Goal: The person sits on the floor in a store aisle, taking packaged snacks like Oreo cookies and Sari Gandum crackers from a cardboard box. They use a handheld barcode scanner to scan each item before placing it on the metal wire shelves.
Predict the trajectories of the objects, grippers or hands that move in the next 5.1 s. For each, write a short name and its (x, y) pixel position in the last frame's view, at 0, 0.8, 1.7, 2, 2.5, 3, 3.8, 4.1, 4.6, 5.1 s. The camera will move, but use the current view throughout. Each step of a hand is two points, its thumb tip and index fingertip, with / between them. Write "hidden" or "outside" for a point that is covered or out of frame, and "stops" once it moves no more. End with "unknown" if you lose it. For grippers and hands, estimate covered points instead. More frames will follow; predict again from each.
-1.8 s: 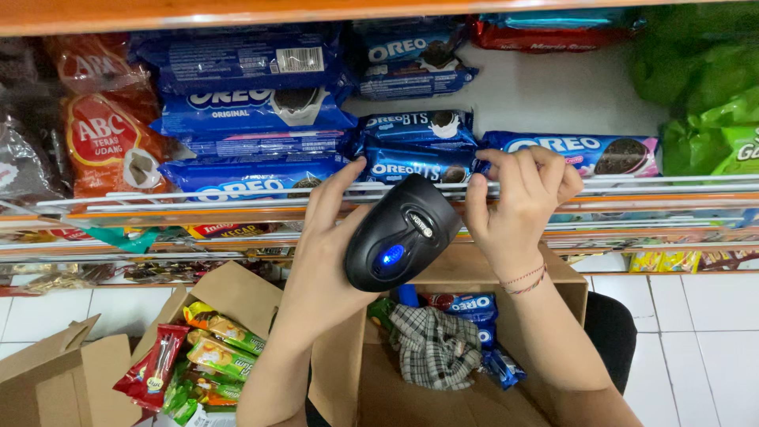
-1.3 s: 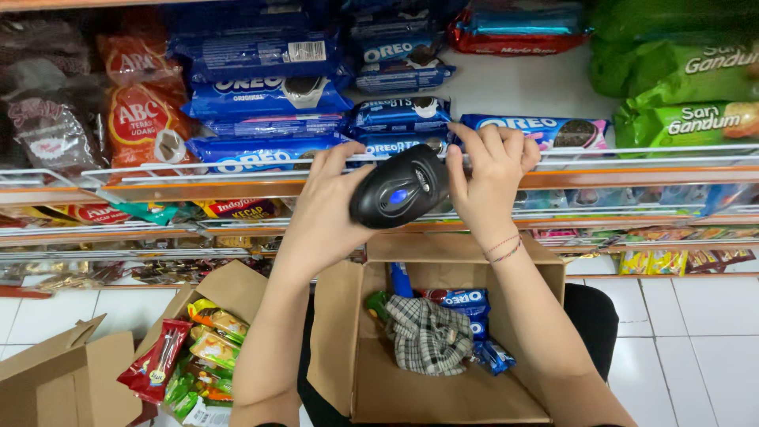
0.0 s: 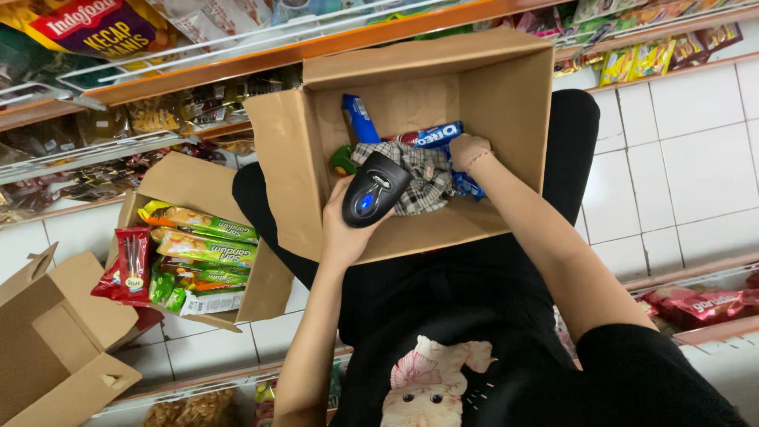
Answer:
black handheld barcode scanner: (375, 190) (363, 196) (439, 222) (457, 227) (466, 249) (464, 253) (404, 211) (388, 198) (357, 154) (295, 33)
metallic blue Oreo BTS pack: (468, 185) (486, 173) (492, 176) (504, 164) (494, 171) (494, 168) (464, 164) (462, 146) (443, 54) outside
left hand: (392, 207)/(375, 181) (387, 214)/(368, 188) (461, 246)/(444, 219) (454, 255)/(445, 214) (462, 278)/(449, 231) (459, 279)/(446, 234) (442, 232)/(392, 159) (422, 220)/(383, 161) (400, 178)/(374, 126) (366, 73)/outside
right hand: (458, 162)/(461, 151) (474, 179)/(472, 158) (515, 168)/(485, 135) (503, 178)/(479, 162) (507, 152)/(473, 149) (507, 148)/(472, 141) (475, 201)/(477, 130) (482, 164)/(494, 115) (484, 80)/(517, 22) outside

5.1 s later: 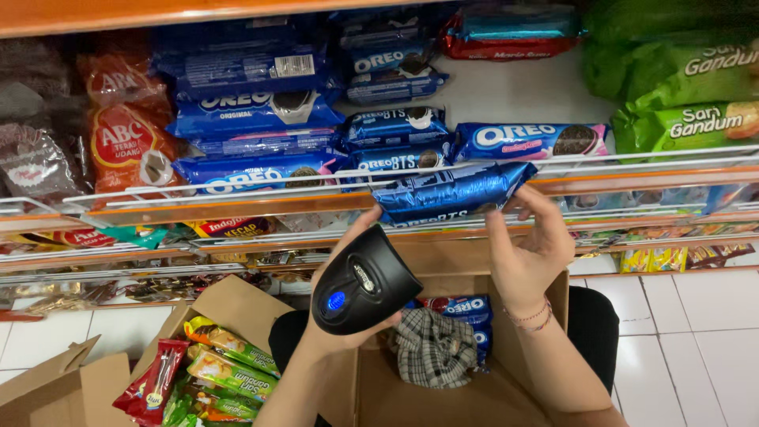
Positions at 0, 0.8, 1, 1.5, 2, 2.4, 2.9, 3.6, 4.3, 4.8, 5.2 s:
black handheld barcode scanner: (362, 282) (375, 231) (372, 222) (371, 250) (402, 322) (399, 324) (386, 324) (382, 319) (376, 313) (377, 314) (395, 324)
metallic blue Oreo BTS pack: (451, 196) (408, 118) (405, 119) (400, 120) (400, 120) hidden hidden hidden hidden hidden hidden
short light blue Oreo pack: (480, 338) (480, 338) (480, 338) (480, 338) (480, 338) (480, 338) (480, 338) (480, 338) (480, 338) (443, 327) (466, 345)
gray plaid cloth: (434, 348) (434, 348) (434, 348) (434, 348) (434, 348) (434, 348) (421, 342) (420, 327) (437, 283) (449, 290) (449, 290)
left hand: (406, 319)/(371, 221) (385, 239)/(377, 210) (382, 235)/(372, 204) (403, 270)/(382, 222) (425, 357)/(405, 302) (414, 351)/(409, 334) (404, 345)/(398, 328) (400, 339)/(393, 322) (395, 332)/(386, 317) (395, 333)/(387, 320) (409, 350)/(402, 327)
right hand: (492, 211)/(514, 191) (470, 152)/(468, 122) (470, 153)/(467, 122) (464, 153)/(474, 117) (493, 251)/(491, 255) (453, 321)/(455, 316) (421, 362)/(419, 301) (434, 339)/(409, 312) (452, 316)/(452, 279) (441, 339)/(457, 328) (473, 345)/(473, 319)

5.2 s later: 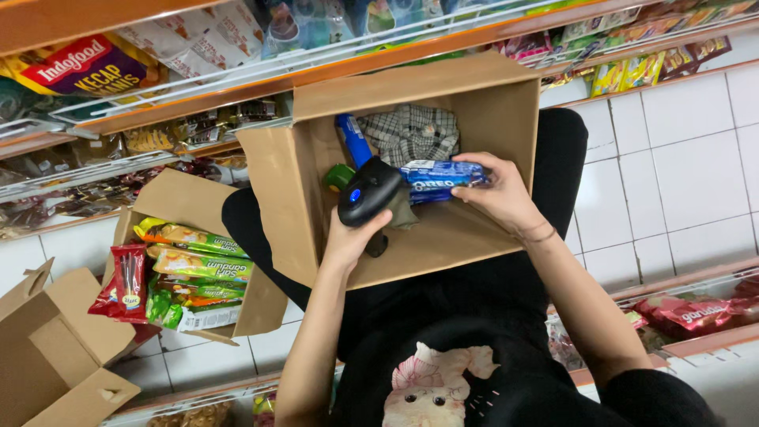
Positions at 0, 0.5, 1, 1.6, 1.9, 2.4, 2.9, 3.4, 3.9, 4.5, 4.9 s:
black handheld barcode scanner: (370, 192) (390, 224) (404, 232) (379, 238) (355, 249) (321, 252) (314, 252) (431, 269) (447, 278) (373, 258) (377, 259)
short light blue Oreo pack: (442, 176) (495, 200) (521, 204) (486, 203) (460, 220) (416, 223) (412, 233) (449, 186) (463, 183) (459, 187) (450, 224)
left hand: (389, 215)/(379, 195) (423, 262)/(407, 184) (438, 266)/(410, 197) (410, 279)/(391, 213) (388, 290)/(370, 218) (349, 289)/(338, 219) (347, 287)/(330, 209) (451, 289)/(431, 258) (452, 298)/(444, 263) (417, 289)/(371, 200) (425, 303)/(382, 185)
right hand: (455, 193)/(452, 166) (485, 239)/(493, 215) (495, 222)/(515, 181) (518, 200)/(511, 187) (511, 209)/(492, 184) (497, 188)/(479, 182) (448, 241)/(440, 198) (452, 214)/(458, 174) (455, 215)/(465, 172) (469, 229)/(464, 226) (480, 255)/(463, 256)

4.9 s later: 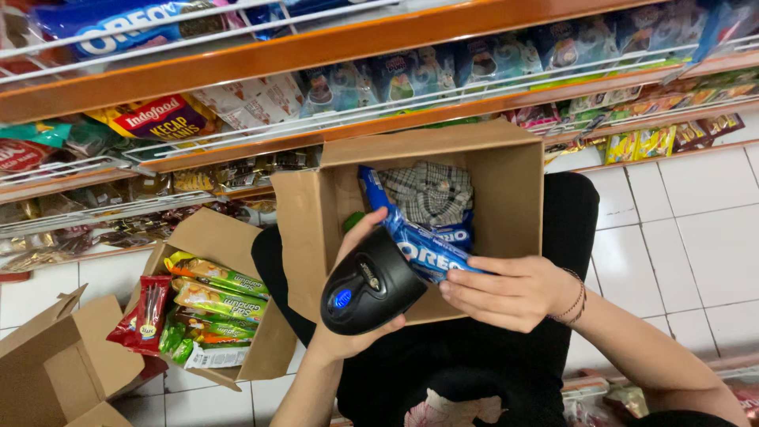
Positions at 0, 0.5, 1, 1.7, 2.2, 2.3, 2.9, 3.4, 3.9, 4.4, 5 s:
black handheld barcode scanner: (371, 282) (339, 257) (332, 215) (308, 82) (292, 74) (293, 74) (298, 89) (364, 187) (378, 233) (378, 245) (367, 235)
short light blue Oreo pack: (429, 250) (412, 209) (371, 117) outside outside outside outside outside stops
left hand: (410, 324)/(380, 220) (380, 285)/(339, 201) (377, 232)/(345, 162) (343, 113)/(316, 67) (315, 93)/(290, 46) (314, 92)/(291, 46) (321, 96)/(297, 62) (392, 203)/(375, 174) (398, 250)/(375, 222) (396, 261)/(380, 240) (390, 250)/(374, 237)
right hand: (468, 290)/(451, 289) (462, 233)/(464, 220) (428, 147)/(440, 116) (401, 26)/outside (407, 8)/outside (406, 2)/outside (406, 10)/outside (428, 62)/(447, 29) (426, 220)/(422, 210) (461, 246)/(448, 223) (460, 256)/(451, 225)

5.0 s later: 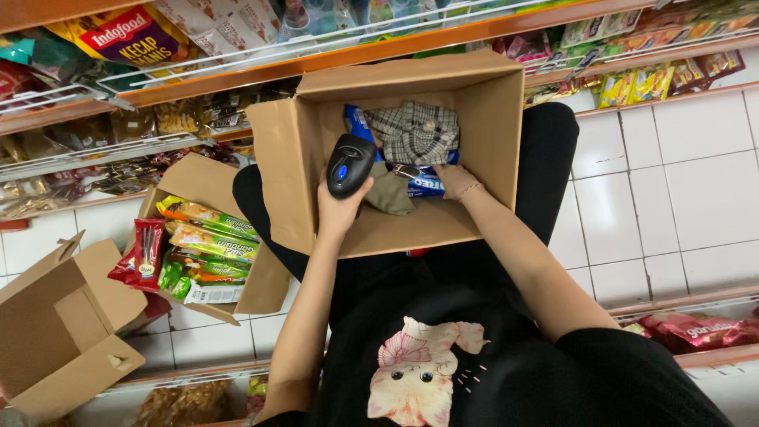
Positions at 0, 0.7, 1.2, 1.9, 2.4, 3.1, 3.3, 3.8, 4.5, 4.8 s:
black handheld barcode scanner: (350, 166) (349, 167) (397, 195) (399, 211) (389, 204) (393, 205) (387, 202) (354, 169) (350, 156) (395, 146)
long blue Oreo chocolate creme pack: (425, 181) (423, 181) (467, 155) (470, 166) (465, 163) (472, 152) (454, 151) (444, 156) (484, 104) (496, 58)
left hand: (372, 181)/(358, 170) (371, 183)/(353, 167) (419, 220)/(396, 181) (413, 228)/(401, 197) (411, 220)/(398, 197) (410, 220)/(397, 192) (415, 221)/(396, 184) (393, 192)/(356, 127) (396, 183)/(378, 131) (425, 173)/(416, 119)
right hand: (446, 198)/(438, 168) (441, 185)/(430, 172) (509, 173)/(459, 166) (515, 170)/(464, 171) (504, 158)/(456, 170) (507, 150)/(461, 157) (487, 173)/(459, 133) (461, 190)/(474, 147) (476, 131)/(568, 42) (511, 84)/(585, 35)

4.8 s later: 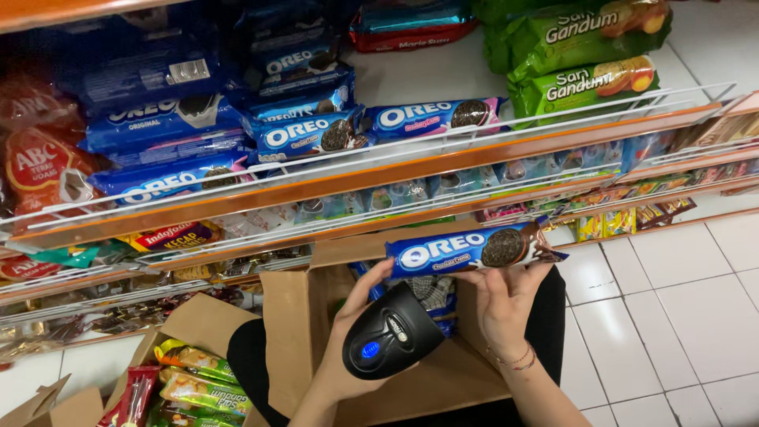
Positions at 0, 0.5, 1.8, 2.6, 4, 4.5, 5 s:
black handheld barcode scanner: (391, 332) (375, 225) (416, 182) (428, 177) (355, 354) (347, 355) (345, 345)
long blue Oreo chocolate creme pack: (472, 250) (447, 129) (437, 103) (443, 114) hidden hidden hidden
slim blue snack pack: (363, 278) (363, 278) (363, 278) (363, 278) (363, 278) (362, 266) (413, 297)
left hand: (419, 358)/(408, 308) (392, 232)/(391, 195) (420, 203)/(409, 139) (428, 207)/(412, 140) (360, 364)/(349, 343) (355, 362)/(342, 337) (363, 356)/(346, 338)
right hand: (487, 268)/(541, 230) (510, 145)/(530, 119) (503, 114)/(516, 94) (519, 116)/(518, 109) (395, 308)/(393, 293) (368, 288)/(379, 261) (417, 302)/(413, 293)

